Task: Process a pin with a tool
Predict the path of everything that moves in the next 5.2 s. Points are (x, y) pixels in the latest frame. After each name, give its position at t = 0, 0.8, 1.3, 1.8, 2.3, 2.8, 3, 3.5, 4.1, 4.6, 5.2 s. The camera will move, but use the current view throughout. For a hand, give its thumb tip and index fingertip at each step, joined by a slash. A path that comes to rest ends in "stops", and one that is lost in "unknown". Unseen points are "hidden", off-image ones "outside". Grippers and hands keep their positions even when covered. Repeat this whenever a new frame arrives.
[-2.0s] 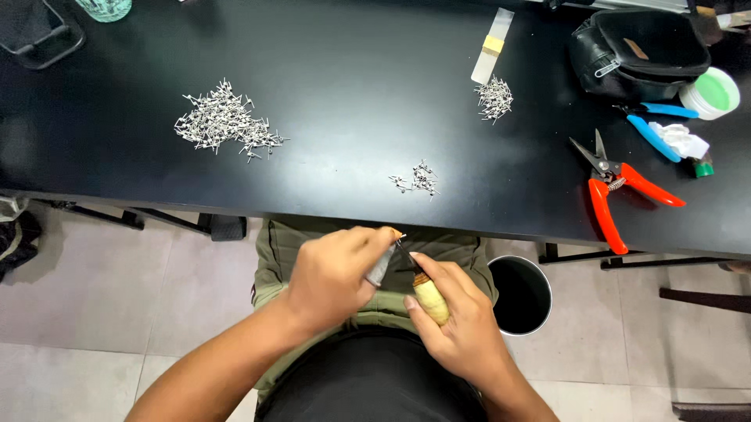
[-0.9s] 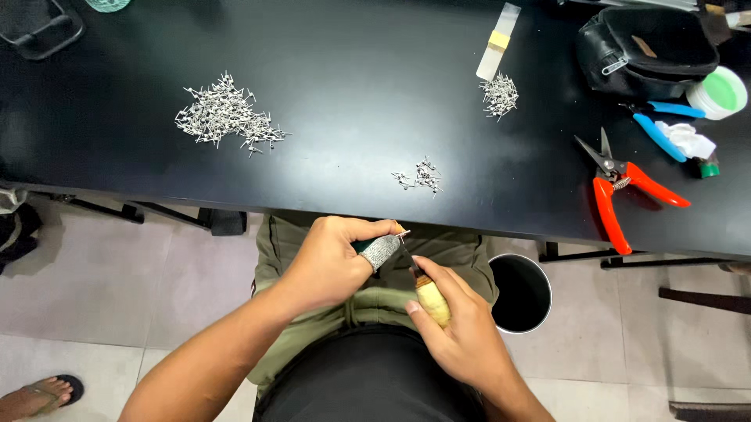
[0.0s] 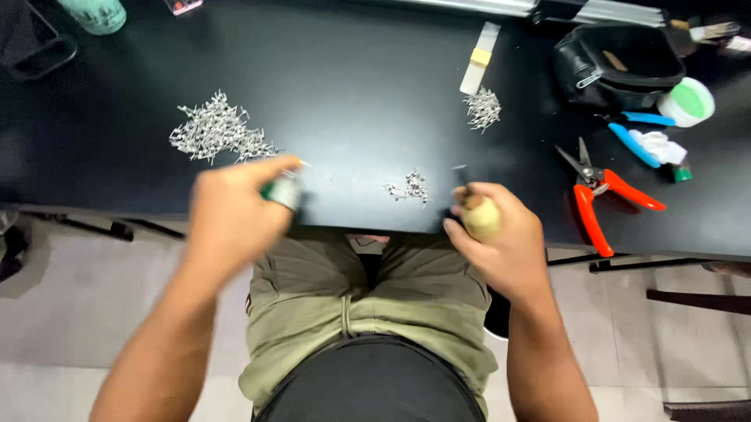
scraping tool with yellow handle: (475, 210) (455, 172) (472, 172) (471, 221) (461, 246) (432, 294) (432, 296) stops
small green-handled pliers: (272, 189) (354, 233) (378, 242) (398, 254) (382, 257) (368, 260) (371, 262) hidden hidden hidden (364, 259)
small silver pin: hidden hidden hidden (423, 235) (412, 238) (401, 241) (405, 246) stops
left hand: (285, 191)/(303, 171) (377, 222)/(389, 203) (396, 233)/(411, 218) (401, 245)/(418, 236) (398, 260)/(418, 239) (395, 260)/(407, 236) (395, 264)/(409, 238) (386, 258)/(402, 244) (372, 265)/(401, 241) (380, 260)/(407, 247) (369, 269)/(406, 248)
right hand: (443, 230)/(461, 191) (429, 187)/(431, 167) (432, 196)/(442, 169) (422, 236)/(440, 212) (421, 262)/(441, 228) (413, 303)/(418, 260) (413, 301)/(417, 259) (413, 300)/(417, 259) (412, 300)/(417, 259) (412, 302)/(414, 262) (410, 307)/(414, 267)

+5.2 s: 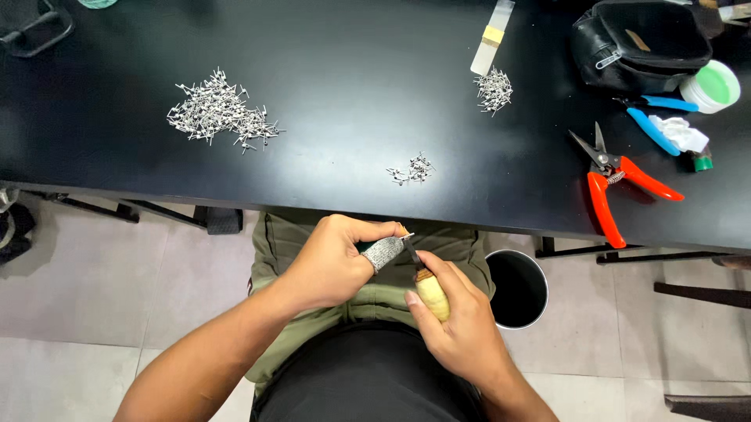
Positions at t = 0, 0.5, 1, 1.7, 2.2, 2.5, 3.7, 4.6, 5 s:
scraping tool with yellow handle: (428, 287) (472, 288) (444, 152) (475, 152) (503, 207) (475, 234) (429, 274) stops
small green-handled pliers: (365, 246) (357, 241) (222, 151) (374, 241) hidden hidden hidden hidden hidden
small silver pin: hidden hidden hidden hidden hidden (443, 228) (405, 219) (402, 227) (399, 228)
left hand: (370, 257)/(409, 236) (368, 247)/(400, 233) (228, 162)/(253, 124) (392, 233)/(405, 215) (418, 229)/(434, 222) (405, 242)/(430, 229) (371, 243)/(400, 216) (375, 248)/(402, 229) (370, 250)/(399, 226)
right hand: (411, 296)/(417, 255) (444, 292)/(450, 245) (438, 172)/(433, 149) (443, 170)/(447, 148) (447, 215)/(472, 191) (426, 241)/(445, 216) (412, 282)/(417, 238) (412, 284)/(413, 243) (411, 287)/(412, 246)

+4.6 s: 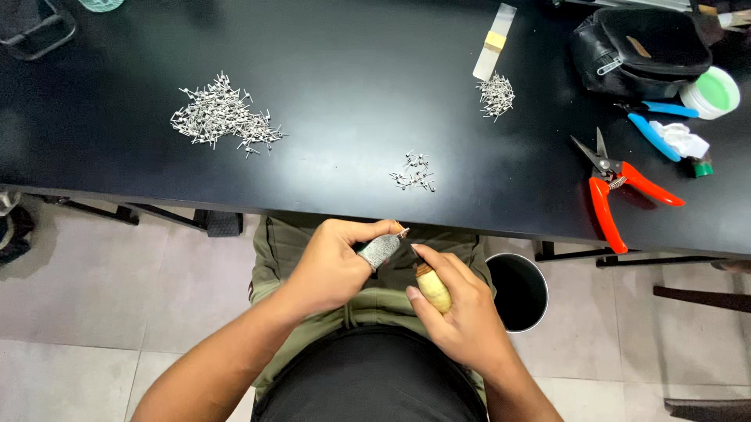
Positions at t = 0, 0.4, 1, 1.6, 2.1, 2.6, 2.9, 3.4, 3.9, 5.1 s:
scraping tool with yellow handle: (429, 284) (431, 284) (437, 284) (433, 288) (434, 287) (464, 312) (455, 322) (515, 197) (453, 173) (467, 259)
small green-handled pliers: hidden hidden hidden hidden hidden (386, 338) (377, 340) (279, 183) (237, 137) (384, 260)
left hand: (377, 253)/(404, 234) (372, 255)/(401, 231) (369, 254)/(398, 235) (393, 247)/(392, 238) (386, 253)/(392, 238) (378, 348)/(378, 342) (371, 344)/(369, 348) (300, 162)/(287, 136) (253, 132)/(247, 99) (408, 255)/(421, 231)
right hand: (414, 290)/(415, 248) (413, 292)/(414, 252) (417, 294)/(419, 251) (414, 297)/(412, 257) (427, 288)/(424, 249) (456, 322)/(437, 312) (446, 320)/(423, 318) (468, 213)/(506, 158) (439, 190)/(442, 164) (436, 269)/(454, 225)

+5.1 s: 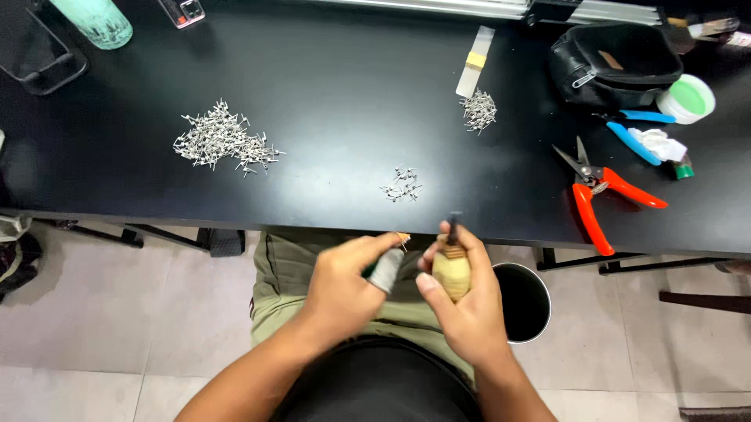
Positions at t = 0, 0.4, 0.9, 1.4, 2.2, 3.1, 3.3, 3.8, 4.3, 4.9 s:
scraping tool with yellow handle: (452, 265) (428, 296) (427, 293) (426, 296) (426, 303) (419, 306) (420, 312) (424, 176) (475, 175) (450, 175)
small green-handled pliers: (372, 268) (364, 262) hidden hidden (354, 257) (357, 262) (356, 261) (232, 173) (319, 212) (349, 237)
left hand: (395, 263)/(406, 240) (389, 261)/(401, 238) (364, 260)/(393, 234) (368, 265)/(393, 245) (360, 264)/(395, 242) (377, 266)/(399, 253) (371, 267)/(399, 259) (235, 181)/(259, 151) (336, 210)/(346, 180) (369, 235)/(379, 206)
right hand: (423, 276)/(439, 233) (411, 303)/(413, 260) (410, 299)/(414, 256) (410, 301)/(412, 259) (410, 311)/(410, 268) (403, 315)/(405, 271) (406, 321)/(402, 277) (428, 194)/(409, 174) (459, 196)/(453, 172) (442, 194)/(441, 173)

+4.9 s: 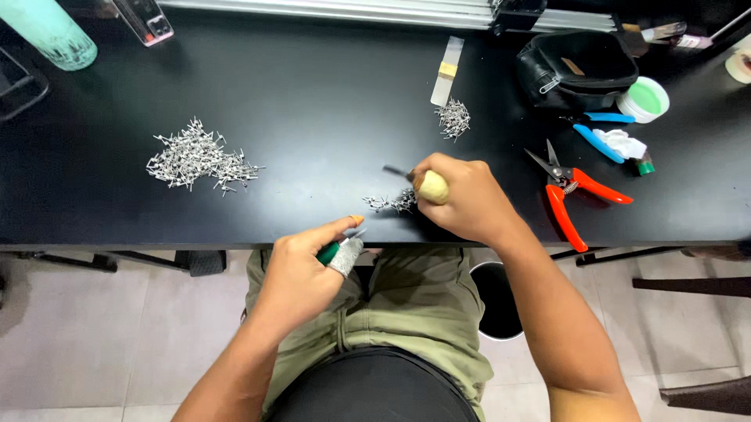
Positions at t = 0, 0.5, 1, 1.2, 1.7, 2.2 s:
scraping tool with yellow handle: (426, 184) (432, 176) (471, 243) (460, 261) (415, 305) (408, 306)
small green-handled pliers: (331, 251) (347, 267) (373, 280) (379, 285) (345, 275) (346, 278)
small silver pin: hidden hidden hidden (413, 269) (381, 253) (383, 260)
left hand: (350, 248)/(359, 219) (370, 263)/(379, 241) (384, 281)/(403, 260) (380, 291)/(407, 270) (373, 273)/(383, 251) (374, 276)/(384, 256)
right hand: (420, 203)/(417, 182) (406, 194)/(412, 173) (426, 251)/(444, 231) (415, 269)/(432, 253) (396, 315)/(401, 266) (390, 313)/(392, 270)

